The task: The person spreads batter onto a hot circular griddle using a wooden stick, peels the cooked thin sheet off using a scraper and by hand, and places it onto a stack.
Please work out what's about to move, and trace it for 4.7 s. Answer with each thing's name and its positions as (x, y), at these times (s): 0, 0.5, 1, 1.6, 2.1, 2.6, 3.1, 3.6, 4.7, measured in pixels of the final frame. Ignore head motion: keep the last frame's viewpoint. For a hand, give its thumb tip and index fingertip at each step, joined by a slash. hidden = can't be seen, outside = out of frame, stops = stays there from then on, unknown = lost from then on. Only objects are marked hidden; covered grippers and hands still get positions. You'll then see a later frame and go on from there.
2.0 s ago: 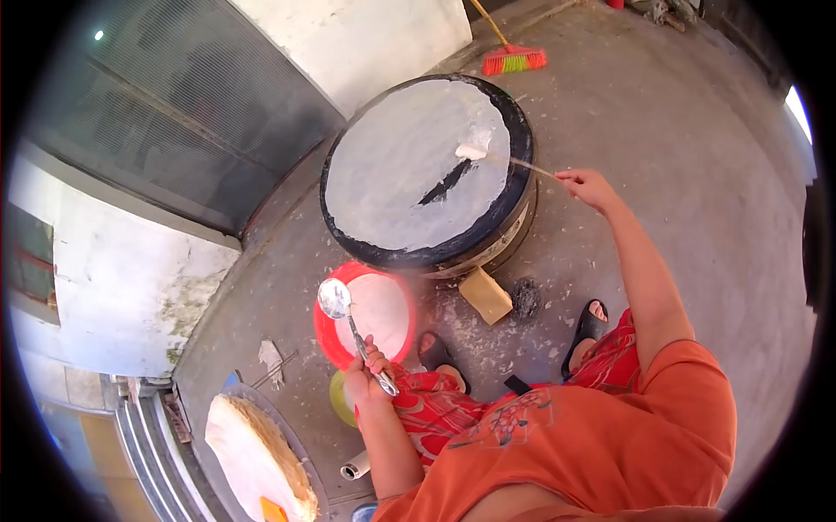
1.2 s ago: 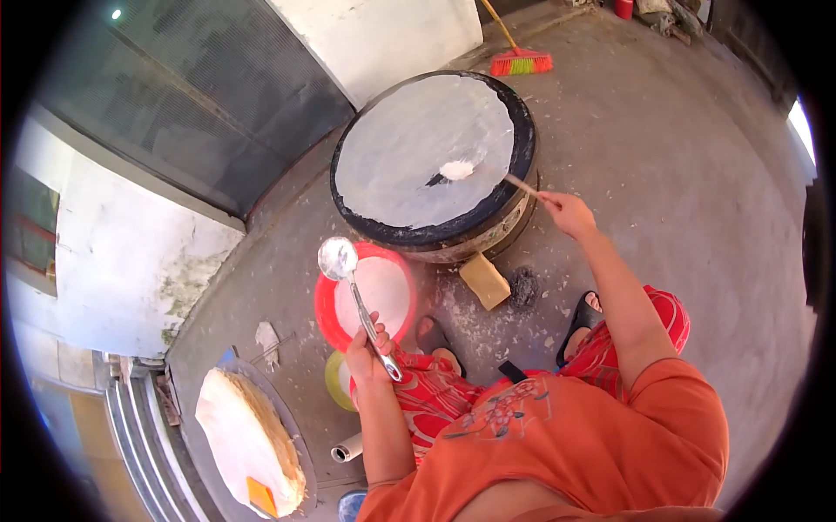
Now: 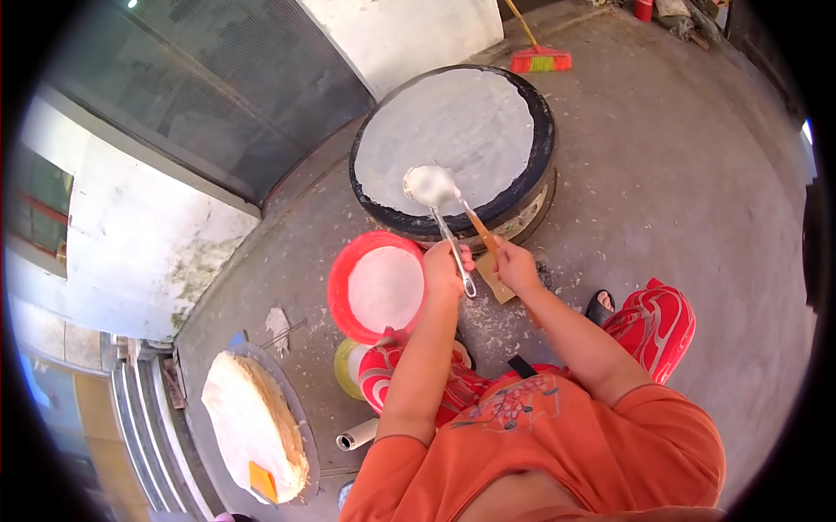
metal ladle: (441, 222) (336, 202) (354, 312) (387, 320) stops
long wooden spreading stick: (485, 235) (427, 288) (416, 313) (444, 230) (383, 197) (373, 177) (373, 202) (415, 202) (484, 216)
left hand: (447, 240)/(458, 243) (330, 249)/(339, 223) (346, 327)/(358, 323) (321, 262)/(328, 253) (417, 234)/(423, 229) (423, 225)/(431, 219) (423, 225)/(431, 219) (422, 230)/(429, 224) (422, 236)/(430, 229)
right hand: (500, 250)/(494, 241) (467, 289)/(459, 285) (501, 311)/(492, 301) (527, 256)/(530, 222) (490, 220)/(484, 198) (457, 185)/(454, 178) (454, 200)/(447, 195) (508, 219)/(502, 207) (547, 241)/(545, 225)

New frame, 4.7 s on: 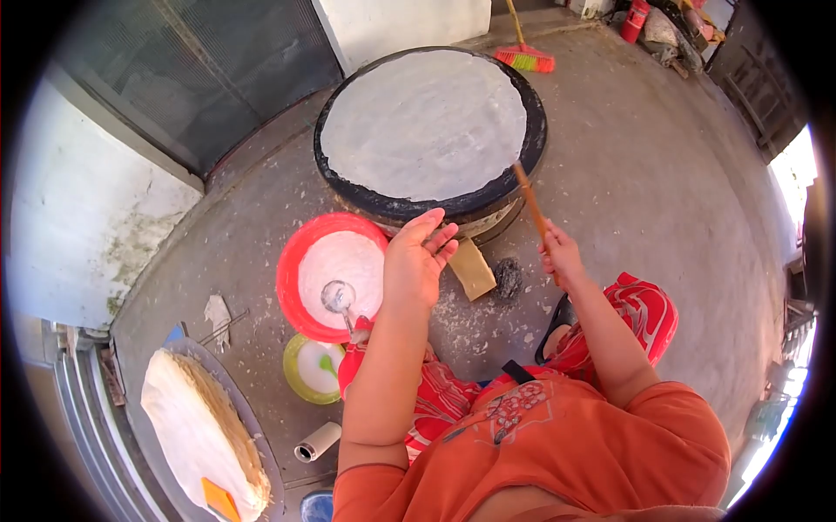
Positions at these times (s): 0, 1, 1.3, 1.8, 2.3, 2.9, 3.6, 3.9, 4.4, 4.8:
long wooden spreading stick: (530, 202) (518, 200) (485, 179) (447, 152) (433, 124) (463, 167) (362, 261) (359, 254) stops
left hand: (428, 220)/(435, 213) (436, 221)/(442, 214) (443, 225)/(449, 217) (434, 221)/(441, 214) (438, 216)/(446, 211) (429, 220)/(437, 212) (417, 217)/(425, 209) (371, 218)/(377, 207) (195, 451)/(189, 452) (223, 493)/(224, 497)
right hand: (541, 237)/(537, 222) (566, 259)/(558, 244) (523, 230)/(518, 203) (481, 182)/(475, 170) (462, 156)/(458, 145) (476, 176)/(468, 163) (404, 302)/(392, 269) (429, 327)/(421, 309) (488, 343)/(481, 333) (473, 335)/(468, 327)

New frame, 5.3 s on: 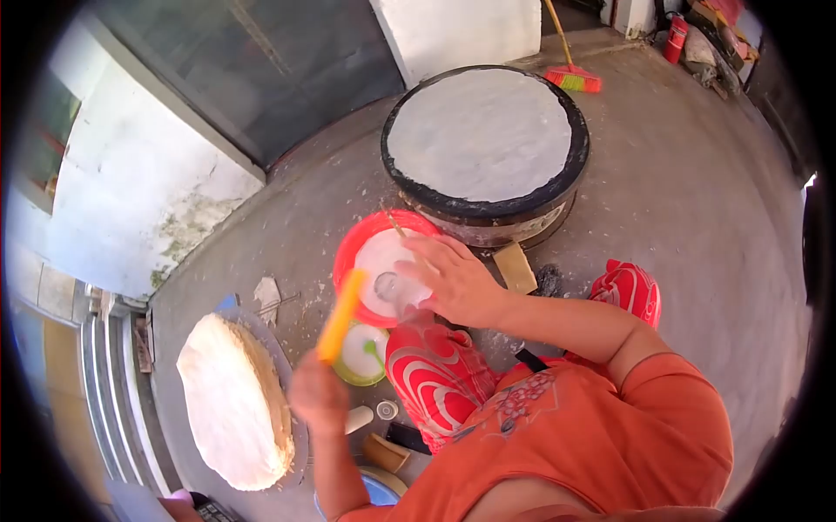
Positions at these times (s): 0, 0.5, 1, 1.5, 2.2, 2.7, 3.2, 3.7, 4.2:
orange scraper with metal edge: (341, 317) (596, 145) (561, 81) (503, 57) (374, 129) (505, 227) (590, 136) (503, 232) (486, 175)
left hand: (320, 368)/(318, 354) (407, 332)/(388, 311) (422, 260)/(410, 249) (413, 234)/(401, 232) (410, 237)/(399, 237) (414, 282)/(402, 272) (431, 302)/(422, 288) (443, 308)/(433, 291) (443, 215)/(434, 189)
right hand: (423, 296)/(413, 258) (598, 146)/(609, 133) (569, 81)/(581, 70) (515, 53)/(510, 39) (380, 114)/(363, 114) (504, 239)/(505, 241) (596, 138)/(608, 133) (522, 245)/(526, 226) (516, 183)/(506, 175)

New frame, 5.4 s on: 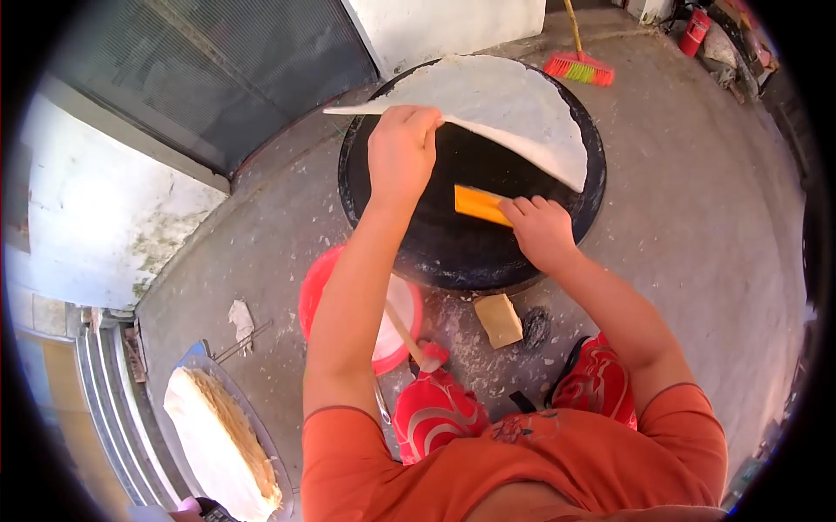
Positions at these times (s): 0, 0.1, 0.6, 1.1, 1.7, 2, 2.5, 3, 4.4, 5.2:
orange scraper with metal edge: (483, 205) (493, 228) (536, 340) (512, 366) (511, 379) (512, 383) (513, 381) (512, 383) (548, 352) (275, 396)
thin round pancake sheet: (483, 111) (475, 125) (464, 186) (405, 171) (477, 157) (471, 181) (484, 180) (480, 179) (479, 202) (180, 335)
left hand: (431, 122)/(435, 116) (432, 145)/(438, 137) (403, 283)/(376, 269) (317, 73)/(315, 79) (537, 247)/(543, 231) (500, 278)/(500, 239) (519, 236)/(511, 202) (504, 200)/(511, 192) (450, 316)/(454, 308) (104, 439)/(95, 428)
right hand: (521, 224)/(510, 210) (535, 245)/(519, 231) (576, 360)/(572, 341) (573, 388)/(565, 371) (585, 399)/(580, 385) (590, 401)/(585, 386) (588, 397)/(582, 383) (588, 397)/(583, 381) (576, 326)/(616, 285) (187, 420)/(169, 406)

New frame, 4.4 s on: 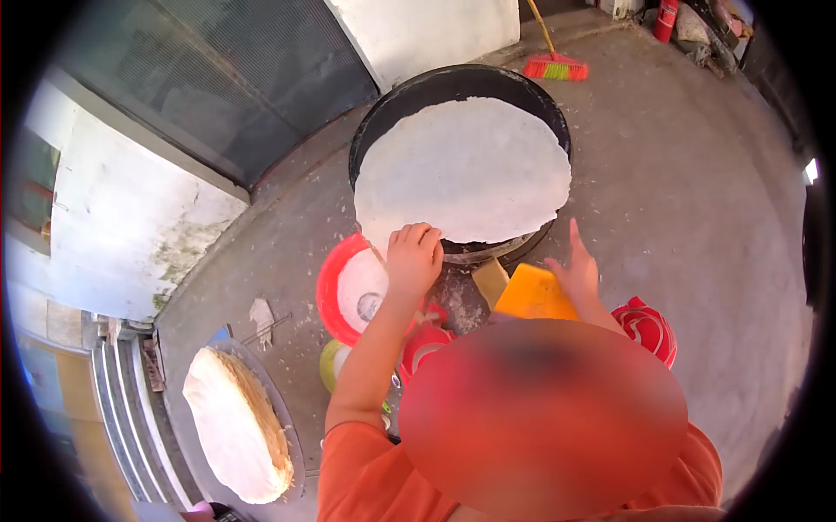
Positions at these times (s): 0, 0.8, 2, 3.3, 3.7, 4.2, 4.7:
long wooden spreading stick: (425, 229) (425, 229) (425, 229) (384, 283) (343, 346) (335, 359) (339, 361)
orange scraper with metal edge: (536, 296) (299, 304) (304, 315) (238, 415) stops
thin round pancake sheet: (461, 174) (211, 292) (232, 426) stops
left hand: (436, 243)/(438, 233) (121, 379)/(115, 367) (257, 484)/(244, 476) (343, 404)/(336, 397) (381, 390)/(368, 389) (371, 396)/(379, 397) (379, 399)/(384, 397)
right hand: (552, 260)/(578, 217) (224, 291)/(212, 280) (272, 323)/(284, 329) (409, 310)/(418, 305) (365, 342)/(357, 334) (362, 344)/(358, 341) (361, 341)/(361, 345)

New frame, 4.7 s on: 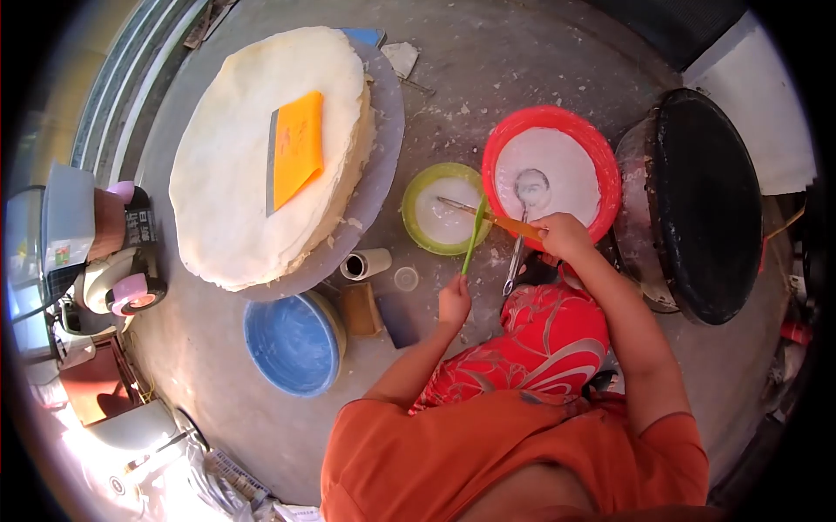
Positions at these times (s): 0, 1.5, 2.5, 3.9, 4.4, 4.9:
metal ladle: (524, 217) (524, 217) (541, 221) (566, 227) (574, 206) (647, 142)
long wooden spreading stick: (499, 221) (527, 225) (674, 268) (692, 284) (705, 277) (727, 276)
green plastic spoon: (474, 235) (445, 225) (466, 227) stops
left hand: (463, 280)/(465, 281) (443, 257)/(441, 260) (527, 247)/(519, 242) (565, 239)/(567, 251) (574, 254)/(574, 260) (664, 221)/(662, 222)
right hand: (544, 233)/(532, 231) (590, 247)/(581, 240) (676, 352)/(672, 343) (683, 371)/(680, 362) (690, 369)/(686, 359) (690, 373)/(695, 358)

